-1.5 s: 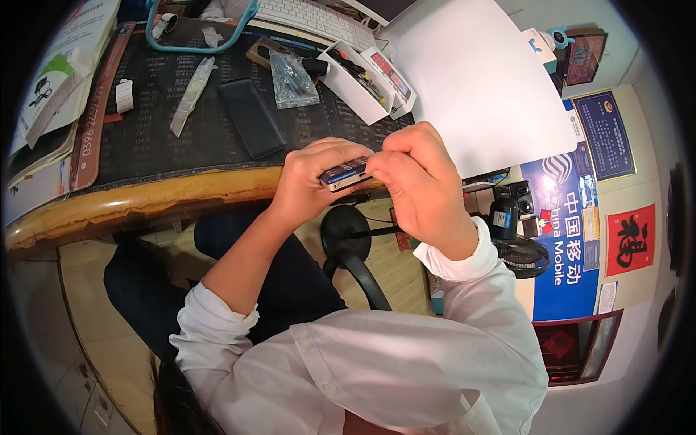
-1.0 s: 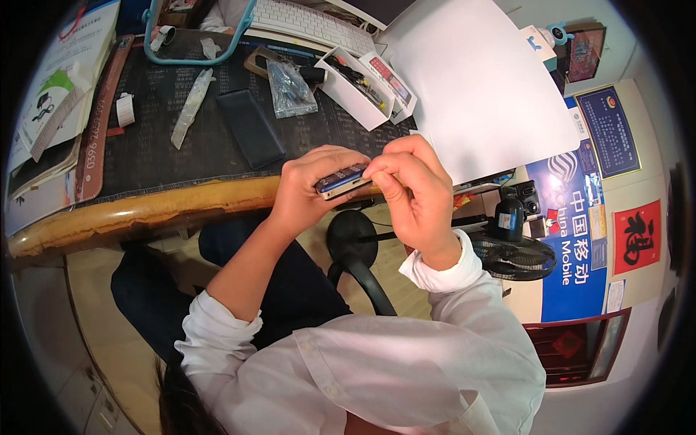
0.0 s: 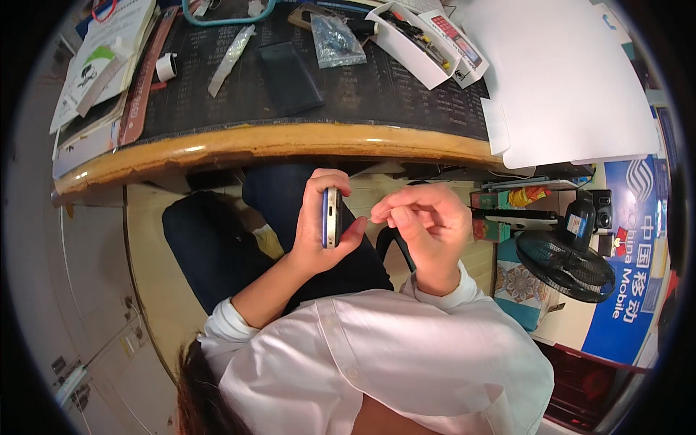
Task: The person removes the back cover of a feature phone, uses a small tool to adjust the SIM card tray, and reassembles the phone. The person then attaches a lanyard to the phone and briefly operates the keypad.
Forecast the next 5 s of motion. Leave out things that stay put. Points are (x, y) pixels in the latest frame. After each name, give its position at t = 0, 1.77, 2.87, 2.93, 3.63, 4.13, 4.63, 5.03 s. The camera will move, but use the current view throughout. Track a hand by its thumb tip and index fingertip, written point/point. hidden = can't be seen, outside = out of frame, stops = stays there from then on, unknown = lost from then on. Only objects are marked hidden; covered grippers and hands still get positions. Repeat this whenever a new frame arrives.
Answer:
blue feature phone: (332, 217) (371, 229) stops
left hand: (364, 221)/(347, 186) (391, 237)/(399, 206) stops
right hand: (393, 212)/(391, 200) (382, 235)/(386, 227) (383, 220)/(389, 215) (384, 220)/(389, 215) (383, 219)/(388, 214) (382, 219)/(389, 210) (384, 237)/(378, 224) (383, 239)/(372, 229)

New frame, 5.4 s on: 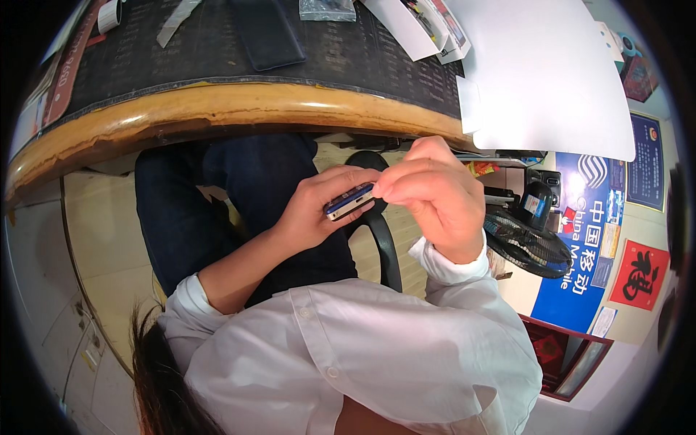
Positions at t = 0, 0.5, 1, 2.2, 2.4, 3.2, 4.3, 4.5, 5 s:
blue feature phone: (349, 201) (347, 202) (346, 203) (341, 207) (339, 210) (341, 211) (345, 201) (340, 201) (337, 211)
thin metal pin tool: hidden hidden hidden (387, 191) (375, 198) (357, 213) hidden hidden hidden
right hand: (384, 203)/(388, 190) (373, 203)/(378, 191) (374, 214)/(370, 194) (415, 175)/(411, 161) (399, 180)/(402, 167) (362, 212)/(372, 205) (352, 220)/(360, 213) (344, 217)/(350, 211) (346, 208)/(352, 202)

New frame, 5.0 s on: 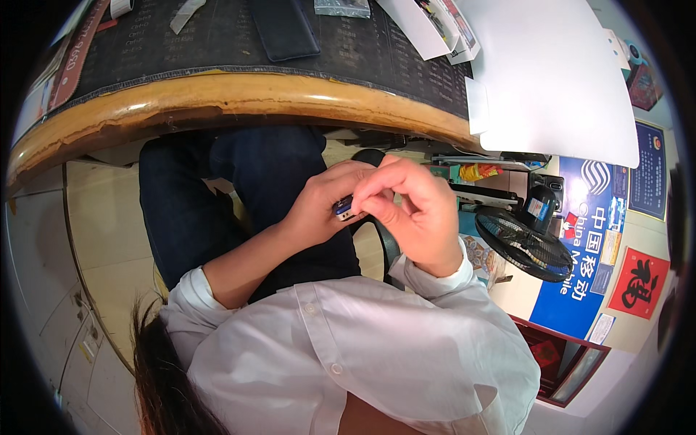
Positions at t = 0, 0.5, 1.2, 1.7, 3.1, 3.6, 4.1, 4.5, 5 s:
blue feature phone: (345, 207) (351, 201) (355, 208) outside (256, 60) (259, 56) stops
thin metal pin tool: hidden hidden (393, 196) hidden hidden hidden hidden hidden (268, 6)
left hand: (373, 212)/(381, 184) (373, 208)/(384, 177) (377, 211)/(392, 180) outside (294, 82)/(308, 14) (298, 74)/(310, 9) (289, 62)/(309, 4) (284, 62)/(303, 7) (282, 64)/(306, 4)
right hand: (356, 202)/(363, 197) (376, 197)/(381, 190) (404, 194)/(420, 186) (396, 73)/(411, 60) (282, 44)/(295, 1) (288, 52)/(271, 2) (274, 2)/outside (273, 3)/outside (306, 10)/outside

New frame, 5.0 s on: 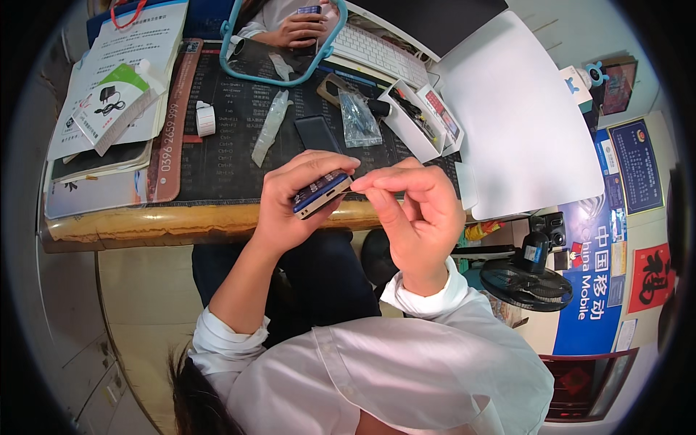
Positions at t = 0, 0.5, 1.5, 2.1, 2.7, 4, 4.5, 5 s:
right hand: (365, 193)/(376, 181) (348, 195)/(357, 187) (348, 198)/(354, 186) (353, 195)/(364, 184) (345, 192)/(353, 183) (361, 193)/(368, 184) (348, 207)/(347, 188) (354, 197)/(351, 189)

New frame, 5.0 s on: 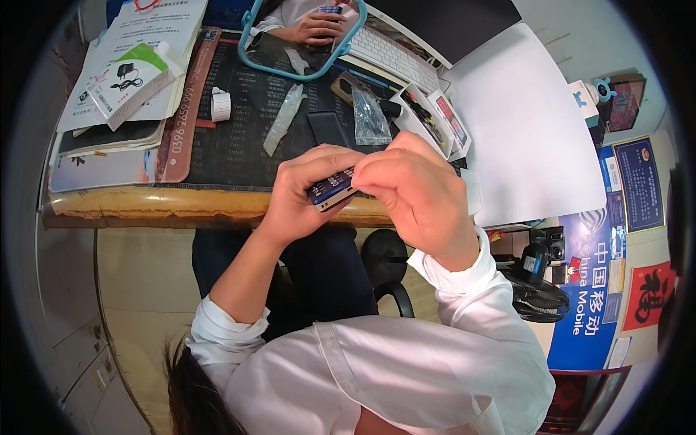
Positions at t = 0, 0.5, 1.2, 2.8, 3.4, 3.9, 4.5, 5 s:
right hand: (364, 190)/(363, 181) (360, 179)/(367, 175) (363, 186)/(370, 177) (350, 194)/(360, 187) (357, 212)/(351, 199) (369, 187)/(377, 176) (360, 203)/(357, 194) (361, 179)/(366, 173)

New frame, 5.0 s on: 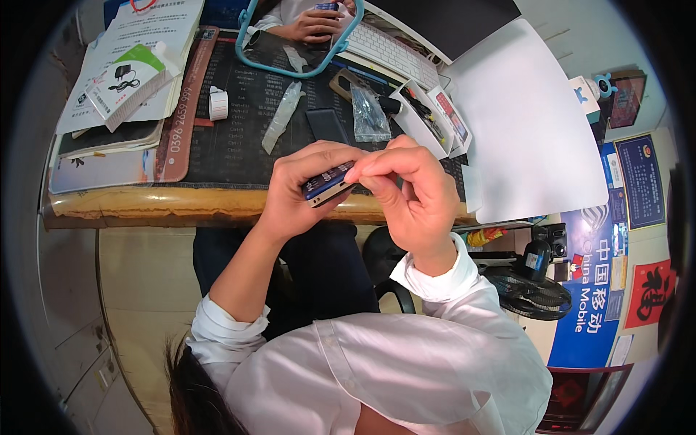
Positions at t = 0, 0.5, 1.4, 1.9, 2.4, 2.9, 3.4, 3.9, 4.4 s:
blue feature phone: (328, 184) (336, 186) (315, 188) (414, 295) (350, 221) (323, 188) (313, 195) (315, 233) (391, 216)
thin metal pin tool: hidden hidden (374, 191) hidden hidden hidden hidden (390, 219) (433, 228)
left hand: (349, 192)/(364, 158) (351, 190)/(364, 161) (338, 182)/(351, 162) (432, 264)/(448, 249) (369, 207)/(379, 191) (354, 209)/(309, 157) (334, 205)/(310, 187) (350, 218)/(334, 198) (408, 214)/(415, 193)
right hand: (358, 176)/(363, 170) (404, 162)/(400, 152) (391, 177)/(387, 174) (391, 180)/(388, 177) (389, 185)/(387, 181) (381, 175)/(381, 172) (380, 178)/(380, 170) (404, 218)/(412, 207) (445, 237)/(461, 230)

